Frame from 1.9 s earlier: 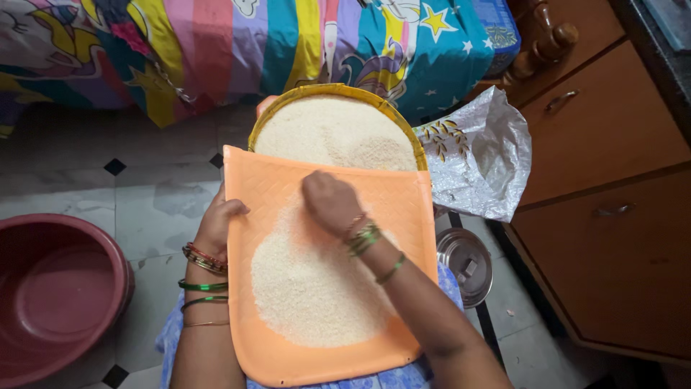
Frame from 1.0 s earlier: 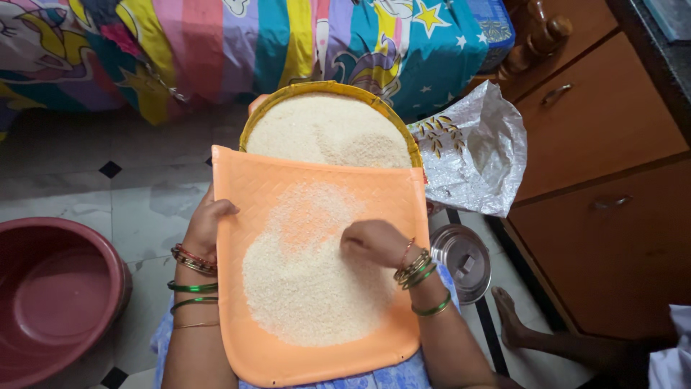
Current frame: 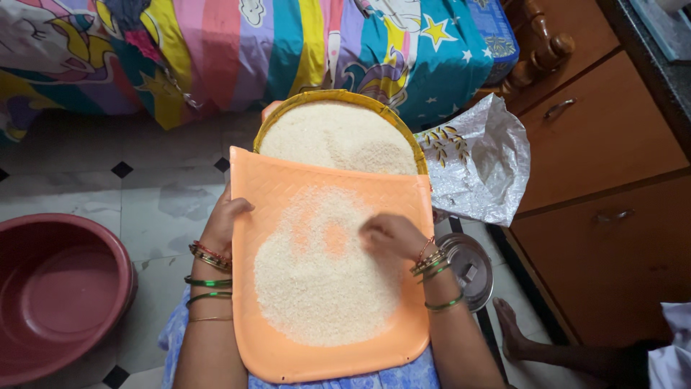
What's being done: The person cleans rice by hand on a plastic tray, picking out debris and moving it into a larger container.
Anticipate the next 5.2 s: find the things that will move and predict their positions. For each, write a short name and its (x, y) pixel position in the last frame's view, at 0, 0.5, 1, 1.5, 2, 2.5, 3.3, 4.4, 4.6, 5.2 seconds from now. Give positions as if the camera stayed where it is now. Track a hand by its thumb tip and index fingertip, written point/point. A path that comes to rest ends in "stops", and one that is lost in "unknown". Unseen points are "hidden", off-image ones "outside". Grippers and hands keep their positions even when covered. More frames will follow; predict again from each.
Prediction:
right hand: (371, 234)/(367, 231) (352, 223)/(345, 216) (317, 292)/(314, 294) (338, 221)/(329, 214) (272, 273)/(260, 268) (359, 214)/(358, 195) (280, 237)/(271, 232) (305, 279)/(295, 271) (297, 308)/(293, 304) (314, 307)/(309, 301)

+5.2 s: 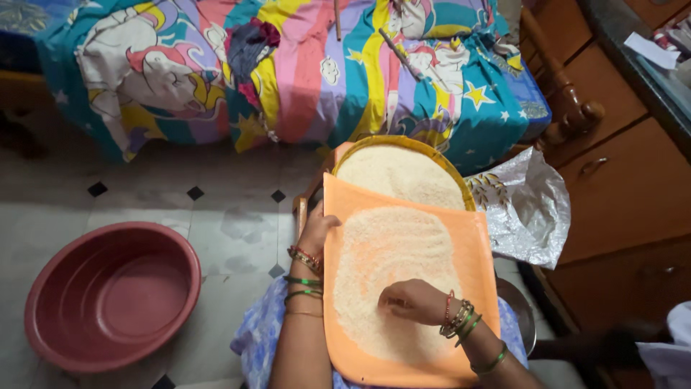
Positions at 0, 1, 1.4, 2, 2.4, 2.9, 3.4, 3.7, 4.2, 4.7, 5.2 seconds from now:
left hand: (338, 222)/(341, 200) (339, 218)/(342, 198) (339, 218)/(342, 194) (340, 217)/(341, 193) (342, 217)/(343, 196) (333, 199)/(344, 193) (340, 203)/(345, 194) (342, 207)/(344, 196) stops
right hand: (392, 311)/(386, 306) (588, 327)/(603, 326) (501, 307)/(514, 302) (583, 308)/(595, 287) (585, 307)/(596, 307) (614, 335)/(631, 356) (597, 321)/(620, 339) (587, 318)/(613, 333) (596, 321)/(620, 332) (594, 338)/(617, 349) (435, 307)/(436, 305)

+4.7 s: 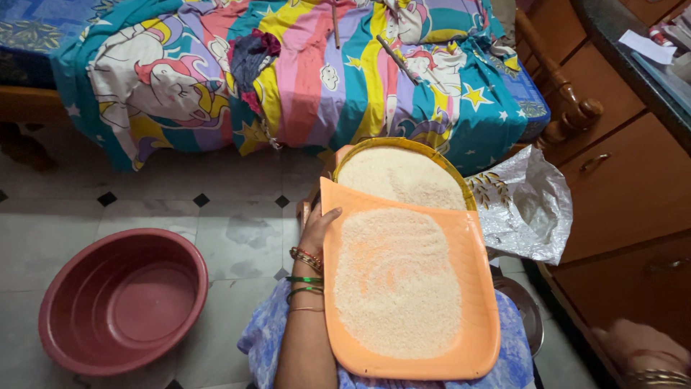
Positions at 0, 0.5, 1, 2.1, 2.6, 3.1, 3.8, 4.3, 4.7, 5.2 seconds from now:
orange plastic winnowing tray: (408, 285) (407, 284) (404, 275) (398, 264) (395, 265) (397, 267) stops
left hand: (339, 208)/(341, 196) (340, 209)/(342, 196) (340, 210)/(341, 195) (332, 207)/(331, 191) (329, 208)/(329, 194) (324, 206)/(330, 197) (328, 209)/(331, 196) (331, 209)/(332, 197) stops
right hand: (592, 330)/(616, 340) (432, 302)/(433, 300) (442, 249)/(436, 240) (439, 229)/(441, 219) (436, 229)/(427, 219) (428, 246)/(421, 241) (412, 247)/(403, 232) (428, 262)/(428, 263) (437, 225)/(432, 212) (398, 241)/(391, 237)

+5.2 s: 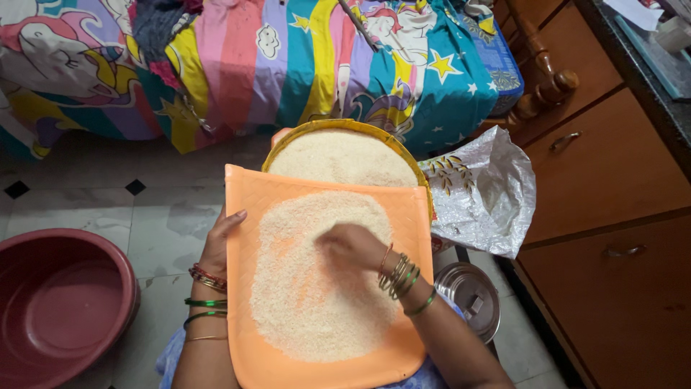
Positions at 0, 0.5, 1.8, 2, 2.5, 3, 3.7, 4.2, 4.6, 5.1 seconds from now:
right hand: (329, 246)/(323, 241) (355, 299)/(354, 299) (299, 349)/(285, 346) (280, 311)/(266, 306) (315, 273)/(305, 265) (330, 237)/(322, 223) (361, 284)/(363, 283) (368, 232)/(359, 223) (330, 269)/(321, 272) (361, 232)/(350, 222)

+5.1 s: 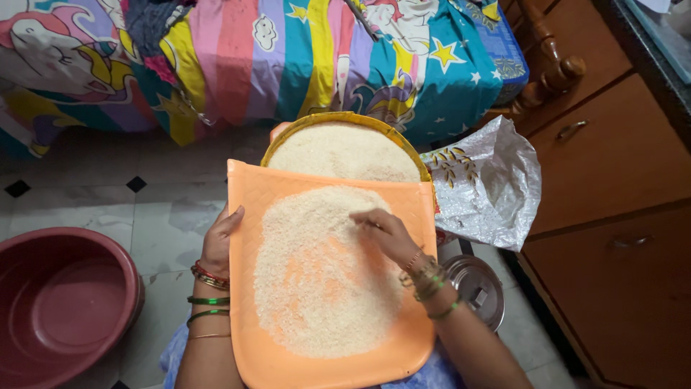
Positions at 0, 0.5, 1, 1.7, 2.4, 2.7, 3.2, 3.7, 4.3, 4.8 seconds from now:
right hand: (364, 229)/(352, 219) (369, 320)/(361, 323) (383, 233)/(375, 221) (345, 315)/(325, 317) (370, 274)/(361, 269) (364, 238)/(348, 223) (328, 335)/(319, 340) (348, 233)/(336, 218) (284, 301)/(270, 298) (354, 279)/(344, 275)

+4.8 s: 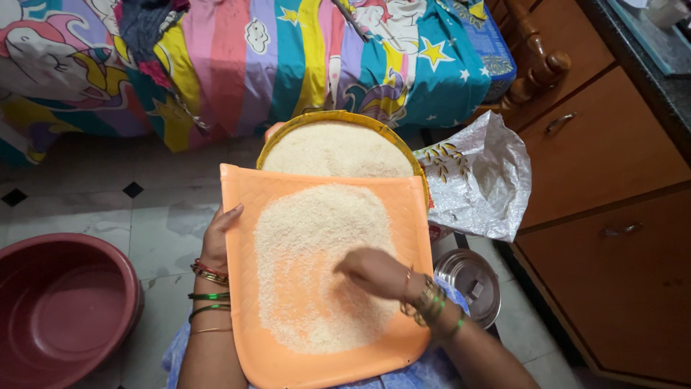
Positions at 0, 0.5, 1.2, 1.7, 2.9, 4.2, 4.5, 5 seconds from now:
right hand: (347, 277)/(337, 274) (383, 340)/(386, 342) (385, 258)/(389, 265) (367, 284)/(375, 282) (343, 255)/(342, 252) (322, 337)/(314, 337) (335, 250)/(323, 236) (349, 289)/(348, 290)

